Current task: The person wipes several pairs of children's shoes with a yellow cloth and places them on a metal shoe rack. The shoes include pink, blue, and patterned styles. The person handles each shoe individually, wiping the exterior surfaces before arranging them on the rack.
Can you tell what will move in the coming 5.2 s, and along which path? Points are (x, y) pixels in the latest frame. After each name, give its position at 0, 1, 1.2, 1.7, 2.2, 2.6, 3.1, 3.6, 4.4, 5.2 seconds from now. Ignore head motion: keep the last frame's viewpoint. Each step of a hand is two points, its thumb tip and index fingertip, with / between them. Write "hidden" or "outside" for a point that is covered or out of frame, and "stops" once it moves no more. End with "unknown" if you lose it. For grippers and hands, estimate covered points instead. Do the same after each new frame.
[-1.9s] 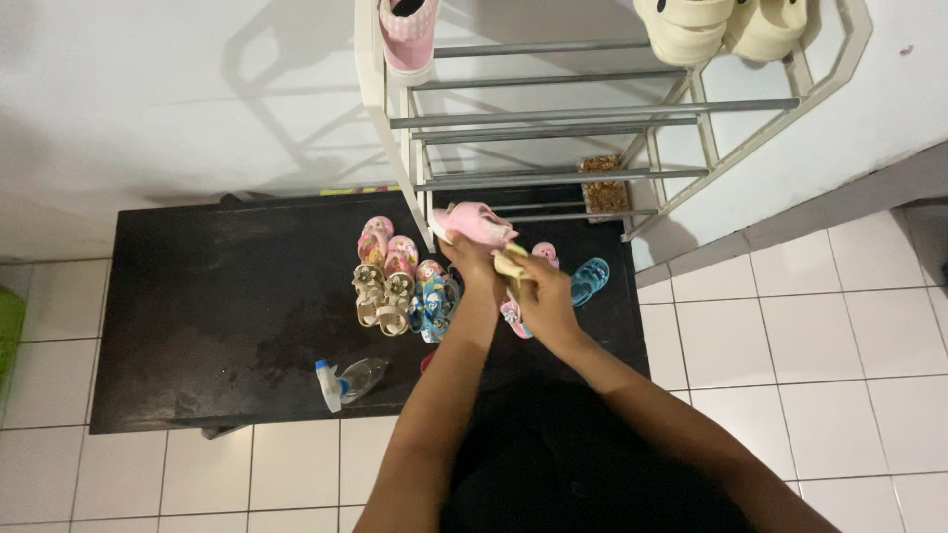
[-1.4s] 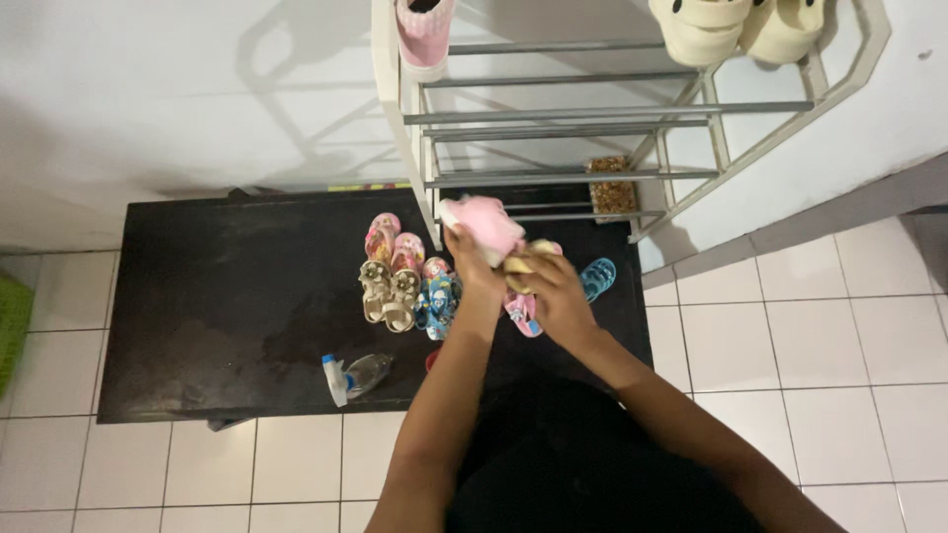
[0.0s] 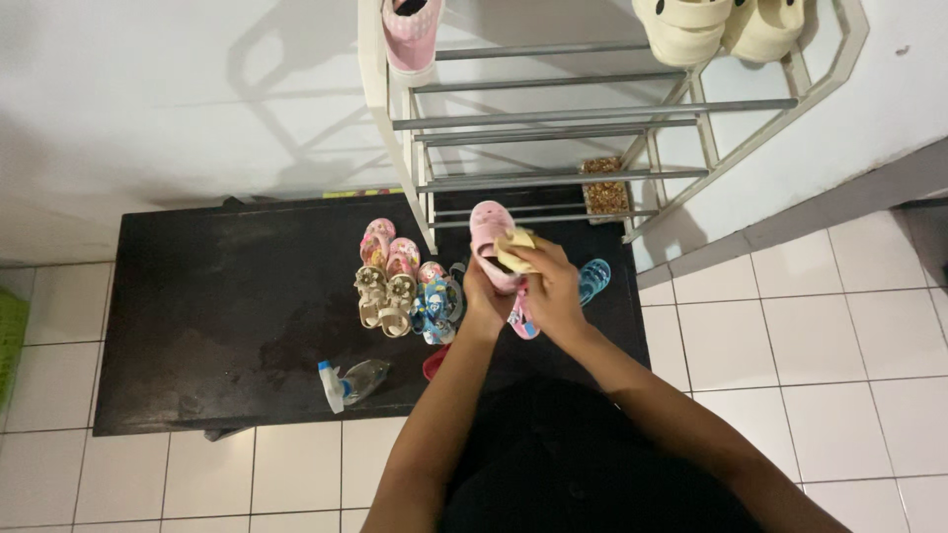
yellow cloth: (514, 249) (533, 217) (519, 251) (542, 246) (578, 229) (565, 133) (543, 123) (581, 150) (529, 360) (555, 292)
pink child's sneaker: (493, 246) (518, 260) (498, 258) (508, 214) (533, 178) (525, 34) (501, 14) (504, 70) stops
pink sandal with blue tab: (523, 317) (523, 317) (523, 317) (523, 317) (523, 317) (523, 317) (523, 317) (523, 317) (508, 329) (511, 284)
left hand: (477, 241)/(503, 229) (508, 240)/(515, 229) (485, 240)/(493, 235) (486, 198)/(486, 193) (554, 203)/(496, 173) (542, 83)/(488, 36) (513, 50)/(486, 18) (505, 76)/(488, 44) (512, 337)/(503, 344) (495, 285)/(518, 281)
right hand: (536, 262)/(515, 245) (543, 237)/(526, 205) (537, 268)/(517, 251) (541, 248)/(534, 222) (559, 244)/(564, 197) (553, 104)/(553, 90) (532, 76)/(530, 74) (581, 120)/(581, 117) (519, 335)/(539, 328) (546, 277)/(555, 264)

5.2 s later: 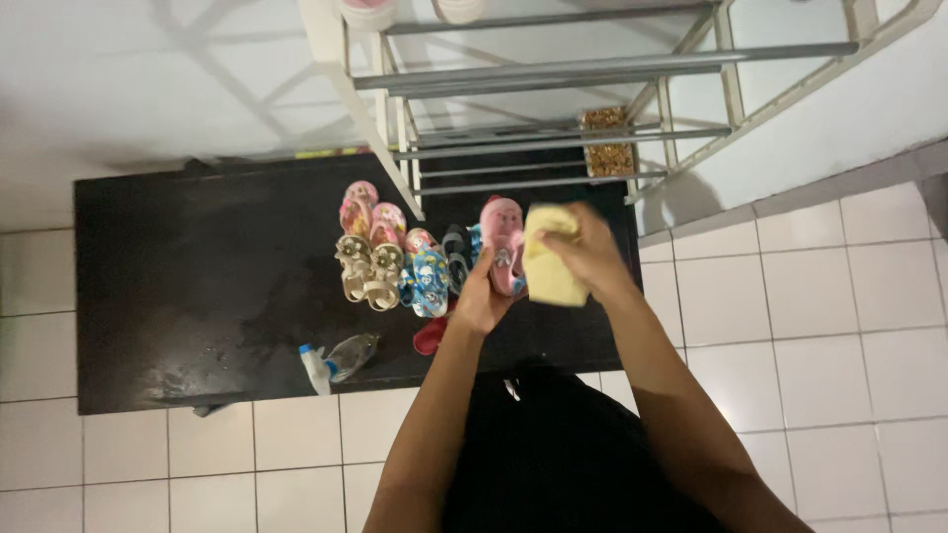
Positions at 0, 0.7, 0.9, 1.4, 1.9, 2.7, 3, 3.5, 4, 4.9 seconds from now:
yellow cloth: (552, 255) (549, 185) (516, 211) (565, 206) (545, 208) (570, 186) (514, 227) (500, 240) (503, 244) (523, 208)
pink sandal with blue tab: (504, 246) (536, 256) (541, 256) (554, 258) (545, 246) (529, 224) (493, 218) (474, 203) (459, 208) (510, 231)
left hand: (487, 245)/(513, 240) (509, 238)/(541, 251) (510, 238)/(531, 240) (545, 225)/(567, 240) (534, 230)/(554, 241) (504, 219)/(537, 211) (487, 215)/(504, 204) (447, 191)/(494, 183) (423, 198)/(470, 178) (472, 203)/(506, 227)
right hand: (543, 238)/(554, 222) (558, 163)/(547, 166) (521, 233)/(519, 218) (566, 205)/(569, 188) (539, 209)/(544, 196) (580, 175)/(566, 166) (522, 246)/(511, 222) (512, 266)/(481, 233) (524, 269)/(493, 247) (529, 232)/(520, 205)

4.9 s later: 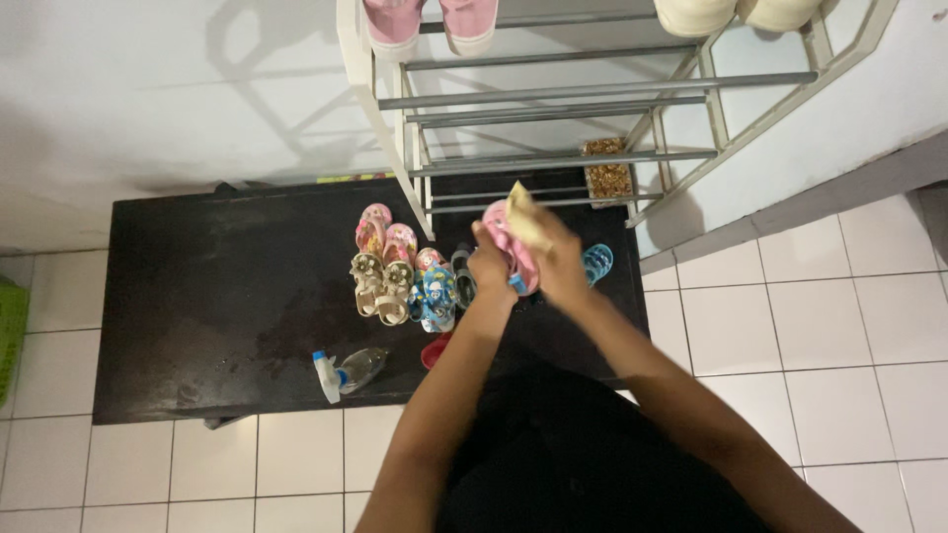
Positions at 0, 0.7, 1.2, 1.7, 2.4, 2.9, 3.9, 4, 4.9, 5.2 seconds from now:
yellow cloth: (523, 219) (516, 257) (497, 269) (524, 263) (517, 192) (523, 206) (527, 261) (520, 269) (531, 262) (515, 259)
pink sandal with blue tab: (511, 247) (505, 234) (471, 221) (479, 233) (504, 252) (521, 266) (496, 229) (481, 225) (471, 232) (492, 237)
left hand: (476, 222)/(507, 247) (485, 209)/(517, 227) (441, 198)/(479, 189) (440, 212)/(483, 196) (502, 196)/(523, 193) (520, 221)/(528, 244) (472, 204)/(506, 204) (461, 192)/(487, 198) (474, 198)/(480, 211) (481, 209)/(508, 211)
right hand: (529, 240)/(520, 216) (524, 272)/(515, 238) (509, 284)/(491, 259) (528, 263)/(514, 242) (517, 232)/(503, 197) (532, 219)/(520, 193) (535, 275)/(525, 255) (531, 281)/(521, 263) (540, 271)/(522, 240) (533, 283)/(498, 268)

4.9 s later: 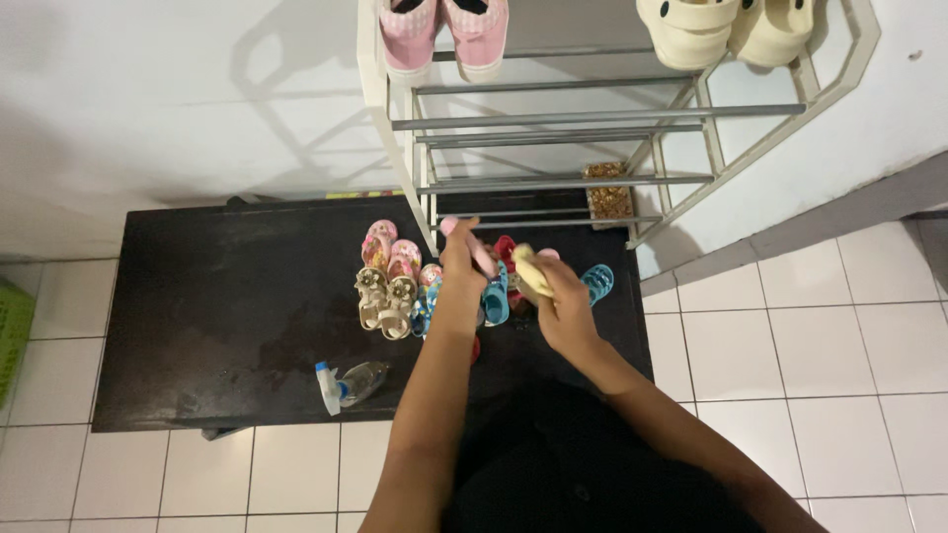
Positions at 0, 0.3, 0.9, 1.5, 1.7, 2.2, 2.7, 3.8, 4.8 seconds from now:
yellow cloth: (530, 274) (515, 271) (513, 241) (496, 263) (537, 249) (544, 233) (524, 264) (604, 234) (598, 100)
pink sandal with blue tab: (471, 246) (492, 250) (494, 227) (473, 228) (490, 231) (500, 246) (491, 224) (580, 165) (573, 5)
left hand: (475, 213)/(481, 226) (482, 224)/(508, 226) (471, 226)/(519, 219) (452, 212)/(488, 210) (470, 206)/(497, 207) (472, 223)/(501, 216) (480, 213)/(487, 213) (598, 206)/(572, 186) (572, 65)/(561, 28)
right hand: (539, 284)/(522, 253) (532, 295)/(499, 279) (515, 265)/(498, 242) (517, 286)/(500, 263) (552, 258)/(538, 233) (544, 245)/(533, 223) (522, 287)/(521, 243) (622, 191)/(601, 177) (609, 32)/(589, 51)

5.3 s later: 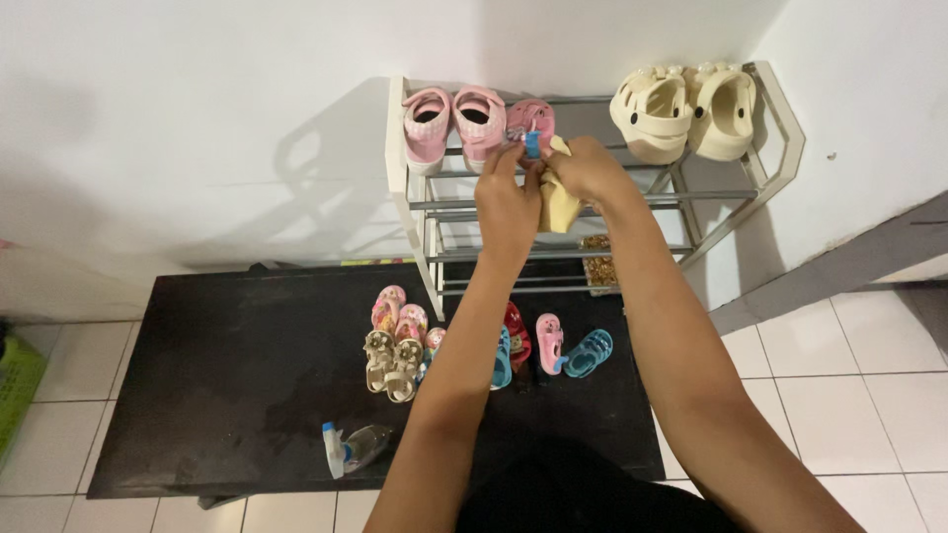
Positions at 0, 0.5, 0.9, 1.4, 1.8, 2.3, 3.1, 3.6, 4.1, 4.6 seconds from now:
yellow cloth: (557, 192) (556, 190) (583, 252) (535, 375) (531, 367) (564, 347) (546, 349) (558, 297) (523, 304) (547, 269)
pink sandal with blue tab: (530, 127) (524, 126) (523, 151) stops
pink sandal with blue tab: (550, 342) (550, 342) (550, 342) (550, 342) (527, 325) (507, 327) (504, 325) (502, 335) (475, 316) (522, 339)
left hand: (531, 168)/(522, 145) (529, 168)/(517, 149) (532, 223)/(536, 203) (515, 343)/(516, 328) (503, 347)/(501, 341) (480, 311)/(514, 310) (480, 305)/(513, 304) (484, 306)/(511, 315) (446, 296)/(467, 281) (513, 318)/(536, 326)
right hand: (541, 149)/(546, 167) (544, 153)/(555, 154) (576, 229)/(578, 216) (518, 352)/(517, 341) (523, 348)/(519, 343) (549, 320)/(545, 307) (529, 325)/(530, 319) (553, 292)/(555, 282) (515, 327)/(504, 306) (549, 257)/(550, 252)

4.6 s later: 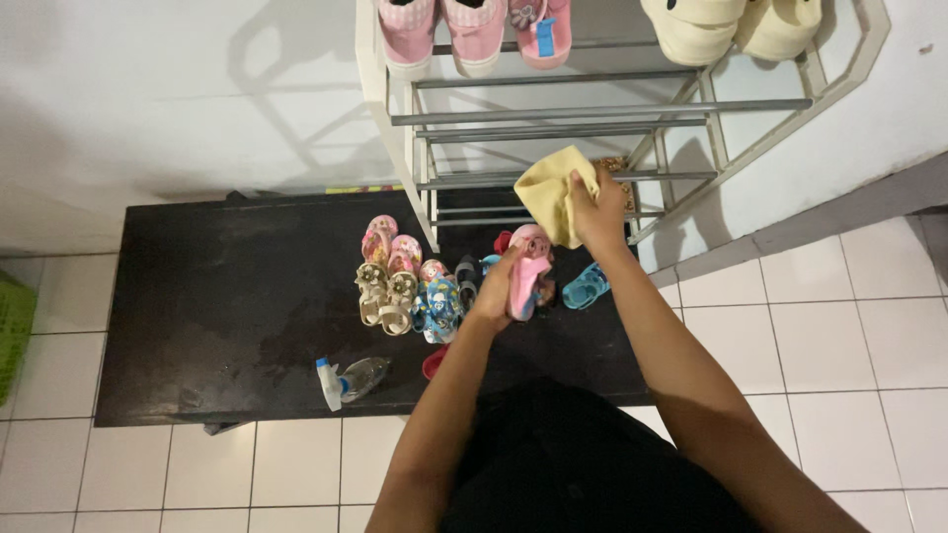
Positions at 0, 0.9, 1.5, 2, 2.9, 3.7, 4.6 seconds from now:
yellow cloth: (557, 192) (528, 256) (513, 241) (552, 240) (556, 218) (561, 209) (505, 267)
pink sandal with blue tab: (527, 271) (476, 244) (479, 245) (501, 257) (544, 278) (531, 258) (488, 233)
left hand: (517, 248)/(542, 256) (447, 228)/(481, 230) (450, 225)/(483, 216) (480, 224)/(498, 224) (539, 268)/(545, 260) (512, 225)/(524, 233) (472, 223)/(503, 224)
right hand: (560, 178)/(561, 172) (538, 252)/(533, 230) (533, 267)/(514, 237) (556, 237)/(545, 223) (550, 205)/(541, 211) (573, 200)/(564, 199) (510, 289)/(496, 266)

